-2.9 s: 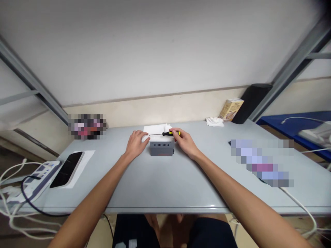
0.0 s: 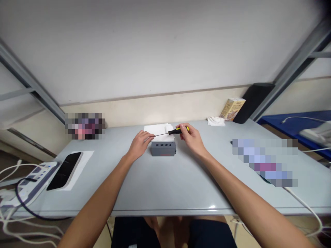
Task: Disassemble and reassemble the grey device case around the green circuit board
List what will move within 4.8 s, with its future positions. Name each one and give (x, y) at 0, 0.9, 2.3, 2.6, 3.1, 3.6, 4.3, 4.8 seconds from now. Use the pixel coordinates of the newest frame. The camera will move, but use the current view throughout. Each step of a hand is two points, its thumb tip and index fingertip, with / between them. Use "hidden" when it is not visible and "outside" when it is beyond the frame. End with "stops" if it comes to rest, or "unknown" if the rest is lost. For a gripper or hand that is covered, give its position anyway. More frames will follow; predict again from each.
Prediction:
black and yellow screwdriver: (173, 132) (182, 127) (193, 128) (190, 126) (185, 123) (185, 124) (179, 125) (179, 125)
left hand: (153, 137)/(156, 138) (151, 137)/(153, 139) (159, 139)/(168, 140) (159, 141)/(173, 142) (160, 142)/(173, 142) (159, 143)/(172, 144) (154, 129)/(155, 128) (154, 130)/(155, 127)
right hand: (180, 124)/(177, 129) (192, 117)/(186, 124) (198, 114)/(200, 115) (197, 116)/(198, 112) (197, 114)/(185, 112) (193, 117)/(185, 118) (190, 117)/(186, 119) (189, 118)/(185, 120)

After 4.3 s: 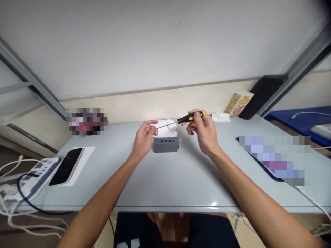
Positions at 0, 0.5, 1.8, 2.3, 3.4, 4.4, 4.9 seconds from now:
black and yellow screwdriver: (183, 120) (182, 120) (183, 122) (182, 121) (177, 127) (185, 123) (187, 124)
left hand: (156, 125)/(157, 123) (156, 126)/(157, 122) (160, 130)/(161, 126) (159, 128)/(160, 125) (158, 137)/(162, 129) (157, 135)/(160, 135) (160, 136)/(160, 134)
right hand: (195, 112)/(190, 114) (194, 112)/(189, 115) (193, 112)/(188, 116) (193, 113)/(189, 116) (185, 120)/(182, 120) (194, 114)/(190, 119) (196, 115)/(192, 122)

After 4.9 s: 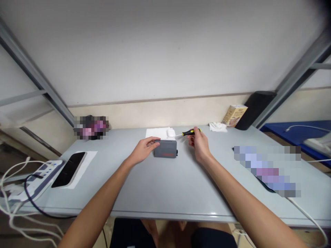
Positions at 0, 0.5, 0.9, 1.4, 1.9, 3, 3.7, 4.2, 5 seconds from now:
black and yellow screwdriver: (186, 133) (190, 137) (185, 146) (185, 146) (170, 150) (181, 149) (186, 134) (182, 136) (184, 138)
grey case cover with red lettering: (165, 149) (166, 152) (166, 153) (166, 153) (166, 153) (165, 153) (166, 153) (166, 153) (161, 162)
left hand: (160, 143)/(161, 141) (158, 143)/(158, 150) (158, 144)/(160, 150) (157, 142)/(160, 145) (160, 144)/(163, 147) (166, 155)/(169, 153) (153, 136)/(155, 140) (153, 138)/(155, 136) (158, 152)/(162, 142)
right hand: (194, 124)/(191, 131) (196, 128)/(195, 133) (181, 140)/(184, 143) (182, 139)/(184, 143) (169, 144)/(171, 146) (180, 137)/(183, 142) (194, 124)/(191, 130) (188, 126)/(186, 132) (189, 126)/(187, 133)

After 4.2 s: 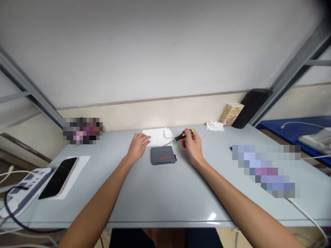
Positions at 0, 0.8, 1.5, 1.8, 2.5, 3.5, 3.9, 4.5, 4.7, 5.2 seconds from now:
black and yellow screwdriver: (179, 138) (182, 140) (178, 141) (179, 141) (178, 142) (176, 150) (176, 143) (172, 140) (172, 138) (175, 140)
grey case cover with red lettering: (163, 156) (159, 166) (154, 165) (155, 164) (155, 165) (156, 165) (156, 168) stops
left hand: (149, 140)/(152, 138) (155, 155)/(159, 144) (151, 149)/(159, 153) (154, 150)/(160, 153) (160, 156)/(163, 154) (155, 156)/(160, 153) (154, 157)/(152, 157) (154, 150)/(153, 151) (151, 146)/(152, 147) (144, 139)/(145, 142)
right hand: (186, 127)/(183, 133) (186, 127)/(185, 135) (182, 130)/(180, 137) (182, 131)/(181, 137) (181, 131)/(180, 137) (174, 138)/(177, 144) (178, 132)/(178, 138) (178, 133)/(175, 136) (179, 132)/(177, 135) (181, 131)/(179, 136)

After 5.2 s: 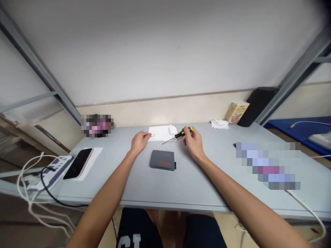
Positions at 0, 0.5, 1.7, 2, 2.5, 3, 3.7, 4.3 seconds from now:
black and yellow screwdriver: (179, 135) (186, 137) (182, 143) (192, 138) (178, 143) (184, 140) (173, 142) (176, 137)
grey case cover with red lettering: (162, 160) (162, 160) (169, 160) (174, 157) (180, 156) (187, 154) (189, 154) (187, 153)
left hand: (150, 134)/(151, 137) (148, 138)/(151, 139) (164, 170)/(173, 152) (170, 163)/(173, 146) (158, 156)/(167, 144) (153, 151)/(162, 146) (153, 142)/(158, 144) (162, 148)/(162, 151)
right hand: (185, 126)/(183, 131) (190, 124)/(189, 132) (178, 134)/(182, 142) (201, 127)/(196, 132) (178, 134)/(178, 139) (186, 128)/(187, 135) (175, 133)/(174, 137) (182, 128)/(180, 132)

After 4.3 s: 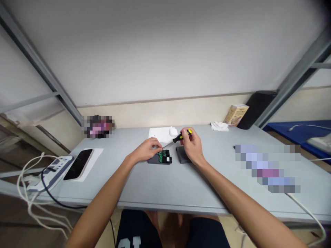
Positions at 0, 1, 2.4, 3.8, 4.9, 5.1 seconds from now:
black and yellow screwdriver: (177, 138) (177, 144) (174, 139) (175, 140) (178, 137) (193, 130)
left hand: (163, 149)/(162, 152) (164, 155)/(167, 146) (167, 164)/(165, 160) (167, 165)/(165, 156) (161, 154)/(162, 156) (163, 142)/(164, 144)
right hand: (183, 130)/(181, 134) (175, 138)/(176, 142) (176, 136)/(174, 131) (176, 137)/(174, 132) (182, 132)/(183, 128) (199, 126)/(202, 122)

